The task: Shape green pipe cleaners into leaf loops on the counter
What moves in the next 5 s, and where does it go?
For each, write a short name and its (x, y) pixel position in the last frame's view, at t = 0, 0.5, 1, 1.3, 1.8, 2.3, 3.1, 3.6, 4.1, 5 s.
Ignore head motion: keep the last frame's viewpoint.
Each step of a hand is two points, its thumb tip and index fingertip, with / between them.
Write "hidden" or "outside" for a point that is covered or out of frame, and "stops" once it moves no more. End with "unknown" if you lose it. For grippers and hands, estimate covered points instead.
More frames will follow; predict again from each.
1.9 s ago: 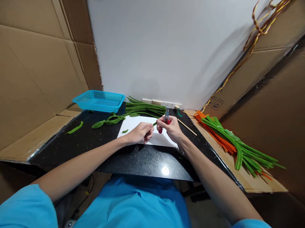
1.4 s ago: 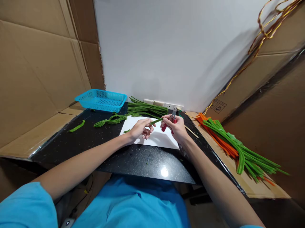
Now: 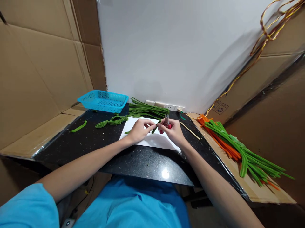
red-handled pliers: (166, 124) (166, 124) (164, 126) (165, 126) (162, 128) (164, 128) (165, 130) (159, 131) (160, 131) (160, 134)
short green pipe cleaner: (156, 127) (157, 124) (155, 121) (158, 123) (155, 123) (156, 118) (157, 121) (155, 128) (150, 126) (151, 129)
left hand: (158, 125)/(157, 129) (158, 125)/(157, 126) (155, 122)/(154, 124) (152, 120)/(150, 120) (158, 123)/(155, 124) (156, 120)/(151, 121) (155, 120)/(153, 120) (153, 123)/(154, 124) (155, 121)/(155, 123) (157, 124)/(159, 127)
right hand: (157, 124)/(159, 126) (156, 125)/(158, 127) (154, 126)/(156, 129) (156, 127)/(158, 129) (154, 129)/(156, 132) (158, 127)/(160, 132) (160, 130)/(161, 132) (154, 133)/(156, 138) (153, 131)/(155, 138) (156, 133)/(157, 143)

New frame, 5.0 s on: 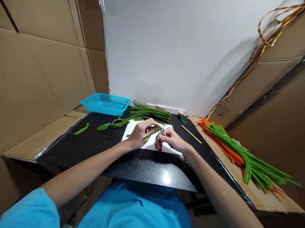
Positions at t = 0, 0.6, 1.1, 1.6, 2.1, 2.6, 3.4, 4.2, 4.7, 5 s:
red-handled pliers: (162, 138) (172, 139) (172, 142) (171, 140) (170, 140) (168, 135) (166, 134) (166, 133) (166, 132) (163, 134)
short green pipe cleaner: (152, 133) (156, 143) (156, 144) (155, 142) (154, 141) (156, 129) (159, 128) (159, 128) (159, 126) (158, 125)
left hand: (159, 128)/(161, 130) (162, 139)/(167, 135) (162, 143)/(166, 138) (159, 138)/(165, 137) (160, 138)/(165, 137) (158, 131)/(159, 118) (158, 131)/(156, 127) (159, 130)/(156, 133) (158, 127)/(158, 127) (159, 128)/(158, 123)
right hand: (158, 137)/(158, 147) (159, 145)/(164, 153) (158, 150)/(163, 155) (157, 145)/(162, 151) (156, 145)/(163, 150) (156, 136)/(168, 144) (158, 132)/(168, 139) (160, 131)/(167, 137) (160, 130)/(160, 132) (160, 134)/(157, 120)

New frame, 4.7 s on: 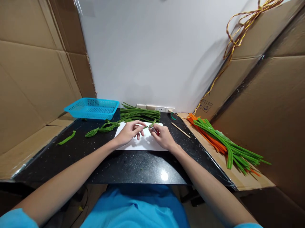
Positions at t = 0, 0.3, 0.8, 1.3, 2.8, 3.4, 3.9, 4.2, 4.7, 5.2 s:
red-handled pliers: (155, 131) (153, 133) (152, 134) (151, 138) (149, 142) (148, 147) (147, 149) (150, 152) stops
short green pipe cleaner: (149, 126) (148, 124) (143, 132) (140, 134) (137, 136) (137, 136) (139, 132) (143, 131) (147, 132) (147, 130)
left hand: (147, 127)/(147, 127) (147, 128)/(147, 123) (147, 126)/(145, 124) (145, 127)/(145, 126) (141, 125)/(142, 124) (141, 129)/(141, 128) (145, 132)/(145, 130) (146, 131)/(144, 133) (147, 133)/(145, 137) (146, 132)/(146, 134)
right hand: (150, 130)/(150, 131) (150, 133)/(147, 120) (151, 135)/(151, 136) (146, 138)/(151, 141) (143, 144)/(148, 145) (138, 155)/(146, 151) (139, 148)/(144, 152) (146, 131)/(148, 134) (150, 134)/(146, 133) (149, 130)/(149, 131)

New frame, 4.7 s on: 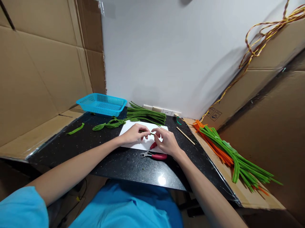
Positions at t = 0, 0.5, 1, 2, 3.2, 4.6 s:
left hand: (152, 134)/(149, 138) (151, 133)/(151, 135) (152, 131)/(150, 135) (151, 134)/(151, 134) (151, 138)/(146, 144) (154, 131)/(148, 138)
right hand: (155, 135)/(151, 133) (155, 131)/(153, 132) (150, 138)/(148, 126) (151, 136)/(147, 130) (152, 133)/(152, 134) (152, 131)/(153, 134)

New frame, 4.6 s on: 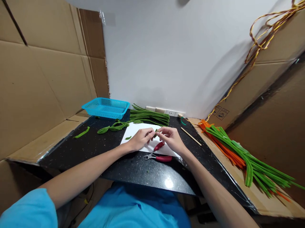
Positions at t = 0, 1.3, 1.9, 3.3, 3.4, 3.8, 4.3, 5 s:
left hand: (157, 133)/(151, 140) (157, 135)/(153, 139) (156, 131)/(155, 133) (159, 131)/(156, 135) (159, 132)/(156, 134) (159, 131)/(155, 135) (159, 132)/(156, 135) (156, 138)/(155, 140)

